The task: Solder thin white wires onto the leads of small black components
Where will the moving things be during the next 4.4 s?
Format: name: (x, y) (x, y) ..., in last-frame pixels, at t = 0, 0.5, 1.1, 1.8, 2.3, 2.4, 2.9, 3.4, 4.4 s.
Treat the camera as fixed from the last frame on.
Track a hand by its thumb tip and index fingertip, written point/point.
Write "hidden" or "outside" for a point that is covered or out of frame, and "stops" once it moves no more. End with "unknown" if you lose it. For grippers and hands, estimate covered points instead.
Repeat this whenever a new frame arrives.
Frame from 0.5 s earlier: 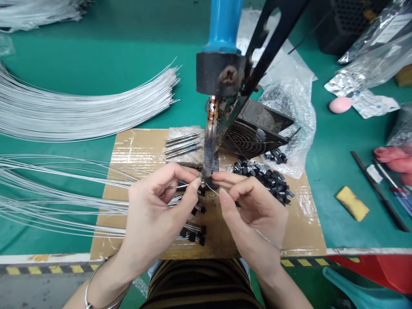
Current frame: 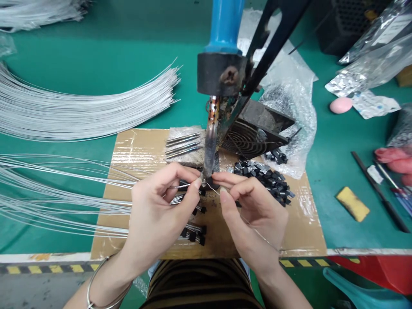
thin silver solder wire: (245, 220) (244, 221) (242, 222) (240, 222) (238, 224) (239, 224) (236, 227) (234, 230) (232, 229)
right hand: (222, 193)/(227, 206) (220, 196)/(226, 207) (219, 196)/(224, 207) (218, 198)/(221, 206) (216, 199)/(220, 205) (216, 199)/(221, 205) (215, 199)/(217, 204) (216, 195)/(215, 204) (215, 194)/(214, 201)

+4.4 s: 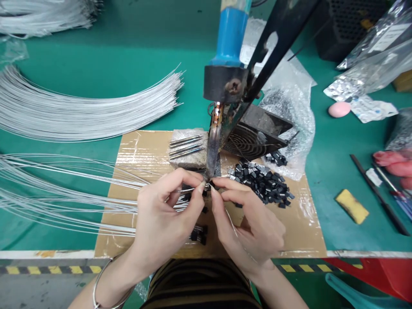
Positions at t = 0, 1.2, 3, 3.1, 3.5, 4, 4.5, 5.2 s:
thin silver solder wire: (234, 227) hidden hidden hidden (244, 237) (241, 238) (236, 228) (239, 219)
small bunch of thin white wires: (106, 179) (70, 201) hidden hidden hidden hidden hidden hidden
small black component with leads: (210, 185) (189, 199) hidden hidden hidden hidden hidden hidden
small bunch of thin white wires: hidden hidden outside outside (79, 192) (82, 193) (98, 186) (109, 180)
left hand: (200, 188)/(203, 192) (165, 185)/(168, 185) (121, 150)/(115, 159) (131, 182)/(124, 190) (163, 214)/(158, 227) (167, 211)/(165, 219) (204, 211)/(200, 219) (199, 200)/(198, 205)
right hand: (217, 194)/(217, 200) (312, 195)/(276, 190) unknown

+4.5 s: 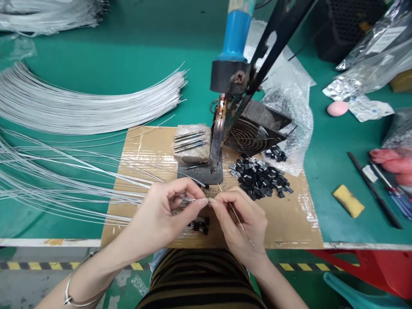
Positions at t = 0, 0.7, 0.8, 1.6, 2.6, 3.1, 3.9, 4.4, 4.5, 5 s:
thin silver solder wire: (237, 216) (240, 206) (240, 206) (240, 202) (243, 206) (245, 203) (241, 206) (243, 202) stops
small bunch of thin white wires: (109, 173) (119, 168) (119, 168) (118, 170) stops
left hand: (206, 200)/(203, 208) (202, 191)/(201, 195) (201, 191)/(200, 196) (204, 195)/(202, 204) (203, 192)/(201, 198) stops
right hand: (215, 201)/(214, 211) (213, 192)/(207, 188) (212, 193)/(207, 189) (214, 194)/(210, 198) (216, 191)/(212, 197) (217, 189)/(212, 194) (215, 193)/(211, 192) (216, 194)/(214, 200) (216, 193)/(215, 201) (217, 192)/(214, 195)

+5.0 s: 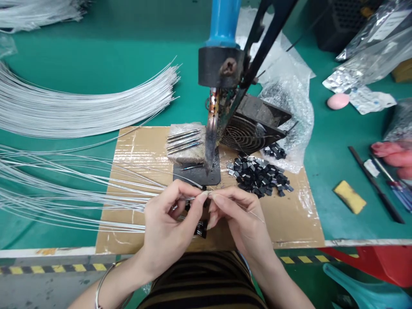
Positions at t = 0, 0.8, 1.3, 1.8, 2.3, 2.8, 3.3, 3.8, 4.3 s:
thin silver solder wire: (242, 207) (281, 212) (258, 218) (259, 211) (245, 215) (244, 219) (244, 218) (243, 216) (246, 211)
small black component with leads: hidden (237, 195) (237, 193) (232, 191) (210, 195) (210, 195) (210, 194) (211, 193) (213, 186)
left hand: (201, 196)/(200, 201) (198, 191)/(198, 191) (200, 193)/(200, 195) (199, 193)/(199, 198) (205, 196)/(205, 200) (204, 196)/(205, 200) (205, 196)/(206, 202) (207, 193)/(207, 200) (205, 187)/(204, 193)
right hand: (214, 195)/(210, 199) (253, 188)/(244, 186) (238, 192)/(236, 189) (234, 185)/(229, 189) (213, 191)/(207, 189) (214, 191)/(208, 189) (214, 192)/(208, 189) (216, 192)/(209, 187) (237, 192)/(233, 183)

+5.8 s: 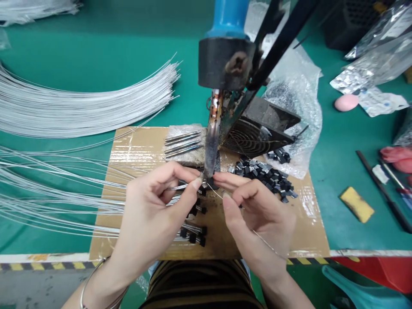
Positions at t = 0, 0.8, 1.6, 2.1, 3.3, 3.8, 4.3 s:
small bunch of thin white wires: (103, 181) (100, 183) (96, 183) (95, 183) (96, 182) (95, 182) (93, 184)

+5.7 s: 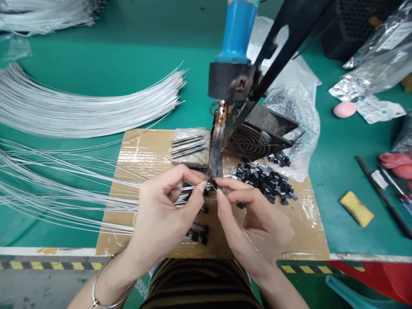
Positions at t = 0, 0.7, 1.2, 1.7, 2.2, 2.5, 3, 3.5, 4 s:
thin silver solder wire: (240, 226) (239, 226) (239, 227) (239, 227) (241, 227) (264, 234) hidden hidden hidden
small bunch of thin white wires: (107, 179) (106, 178) (108, 178) (107, 177) (105, 177) (100, 181) (95, 195) hidden hidden
small black component with leads: (212, 185) (212, 185) (212, 185) (212, 185) (212, 187) (203, 190) (192, 196) hidden hidden
single thin white wire: (95, 147) (95, 147) (95, 147) (95, 147) (95, 147) (95, 147) (95, 147) (68, 153) (35, 161)
left hand: (205, 186)/(206, 190) (204, 186)/(206, 190) (205, 186)/(206, 190) (205, 186)/(207, 190) (204, 187)/(204, 191) (192, 191)/(192, 196) (176, 198)/(180, 196) (148, 129)/(148, 132) (128, 140)/(133, 144)
right hand: (219, 199)/(221, 205) (219, 199)/(221, 204) (219, 198)/(220, 203) (220, 197)/(219, 202) (219, 200)/(221, 206) (282, 188)/(278, 191) (309, 200)/(273, 190) (303, 196)/(281, 206) (296, 197)/(278, 205)

